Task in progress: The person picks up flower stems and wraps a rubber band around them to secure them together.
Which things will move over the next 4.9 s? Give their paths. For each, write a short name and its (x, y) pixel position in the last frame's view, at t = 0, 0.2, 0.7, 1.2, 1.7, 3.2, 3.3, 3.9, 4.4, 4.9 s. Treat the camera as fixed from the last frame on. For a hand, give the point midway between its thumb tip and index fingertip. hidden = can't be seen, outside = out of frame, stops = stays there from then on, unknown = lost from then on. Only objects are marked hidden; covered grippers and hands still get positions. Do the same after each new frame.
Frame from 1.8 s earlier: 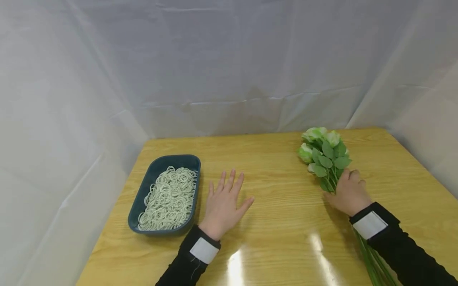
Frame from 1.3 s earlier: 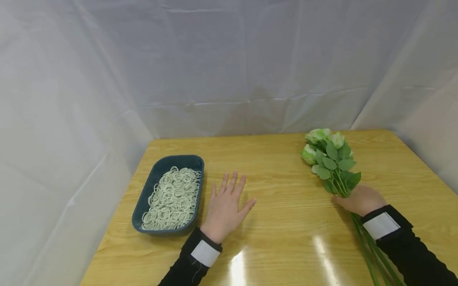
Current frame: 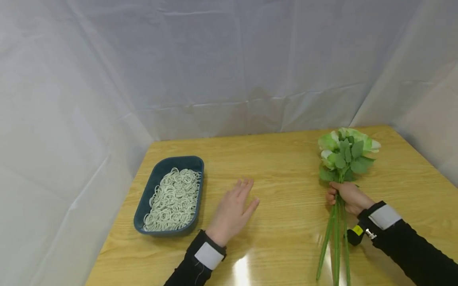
bunch of pale green flowers: (341, 180) (339, 173) (336, 170) (337, 169) (336, 168) (327, 161) (327, 161) (335, 158) stops
left hand: (250, 189) (261, 195) (300, 240) (286, 237) (277, 245) (276, 230) (276, 231) (263, 223) (167, 186) (168, 200)
right hand: (319, 183) (322, 174) (319, 169) (318, 168) (313, 169) (306, 172) (306, 172) (313, 169) stops

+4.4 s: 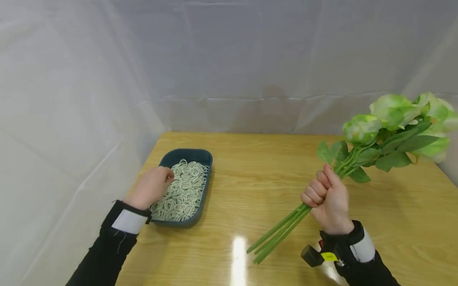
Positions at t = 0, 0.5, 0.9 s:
left hand: (173, 178) (173, 191) (176, 182)

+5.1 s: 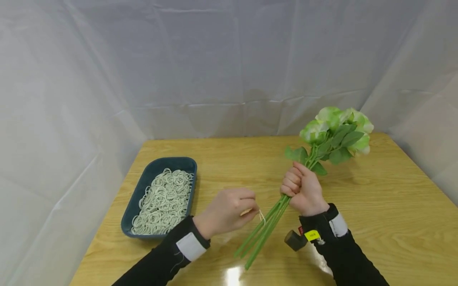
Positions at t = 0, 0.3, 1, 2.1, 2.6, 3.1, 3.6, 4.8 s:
bunch of pale green flowers: (309, 163) (303, 165) (314, 160) (305, 164) (307, 163) (336, 165) (351, 164) (310, 158)
white rubber band: (262, 218) (263, 216) (254, 207) (269, 205) (262, 199) (292, 185) (276, 194) (252, 195)
left hand: (250, 208) (255, 203) (235, 197) (253, 201) (235, 188) (246, 203) (255, 220) (228, 197)
right hand: (290, 170) (286, 171) (296, 163) (286, 171) (291, 169) (316, 163) (325, 159) (283, 164)

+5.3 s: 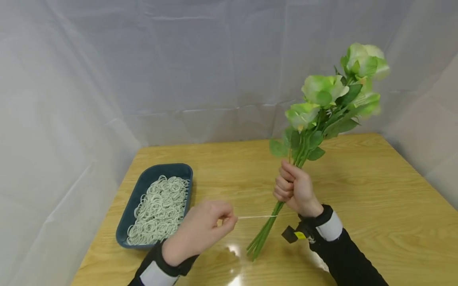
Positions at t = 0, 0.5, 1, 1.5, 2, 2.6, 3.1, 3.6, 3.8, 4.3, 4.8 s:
bunch of pale green flowers: (298, 159) (292, 163) (303, 160) (295, 162) (320, 163) (353, 167) (344, 168) (346, 163) (336, 167) (323, 165) (298, 158)
white rubber band: (259, 217) (252, 213) (260, 205) (257, 206) (272, 198) (283, 199) (284, 195) (276, 198) (276, 201) (262, 201) (261, 211)
left hand: (224, 218) (219, 198) (223, 191) (224, 183) (243, 203) (270, 222) (280, 224) (267, 219) (268, 220) (244, 203) (235, 202)
right hand: (281, 170) (275, 173) (286, 167) (280, 170) (303, 162) (322, 162) (316, 163) (316, 160) (307, 164) (294, 169) (280, 168)

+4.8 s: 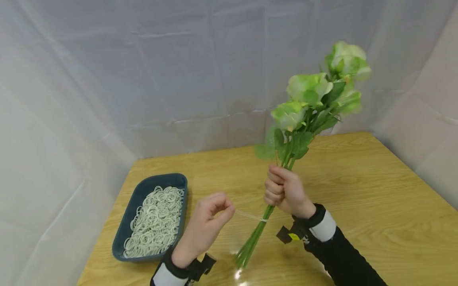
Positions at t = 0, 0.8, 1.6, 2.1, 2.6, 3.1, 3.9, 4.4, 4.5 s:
bunch of pale green flowers: (287, 163) (287, 163) (288, 164) (287, 177) (338, 170) (353, 161) (357, 159) (352, 160) (352, 160)
white rubber band: (253, 217) (254, 217) (251, 217) (249, 216) (289, 189) (280, 197) (275, 198) stops
left hand: (228, 210) (222, 208) (220, 204) (224, 204) (262, 216) (267, 221) (252, 225) (247, 229) (246, 230)
right hand: (271, 173) (273, 172) (273, 172) (274, 179) (314, 165) (324, 160) stops

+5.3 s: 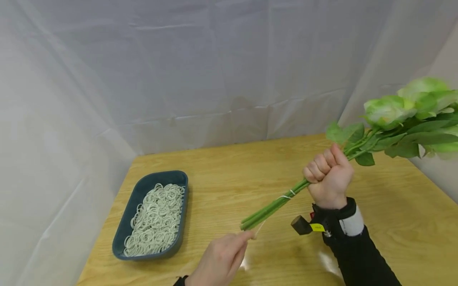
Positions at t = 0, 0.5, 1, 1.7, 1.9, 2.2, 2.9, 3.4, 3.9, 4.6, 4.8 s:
bunch of pale green flowers: (351, 152) (345, 150) (346, 151) (341, 156) (334, 164) (321, 168) (294, 169) (290, 169) (301, 166) (290, 163) (282, 167)
white rubber band: (282, 199) (283, 203) (281, 207) (273, 213) (270, 216) (266, 217) (260, 220) (255, 223) (265, 212) (267, 219) (265, 232)
left hand: (245, 236) (245, 243) (243, 246) (246, 249) (249, 249) (262, 241) (261, 215) (251, 208) (256, 212) (266, 217) (266, 217)
right hand: (324, 155) (321, 154) (321, 155) (316, 162) (309, 168) (298, 171) (277, 175) (273, 177) (283, 172) (275, 173) (268, 177)

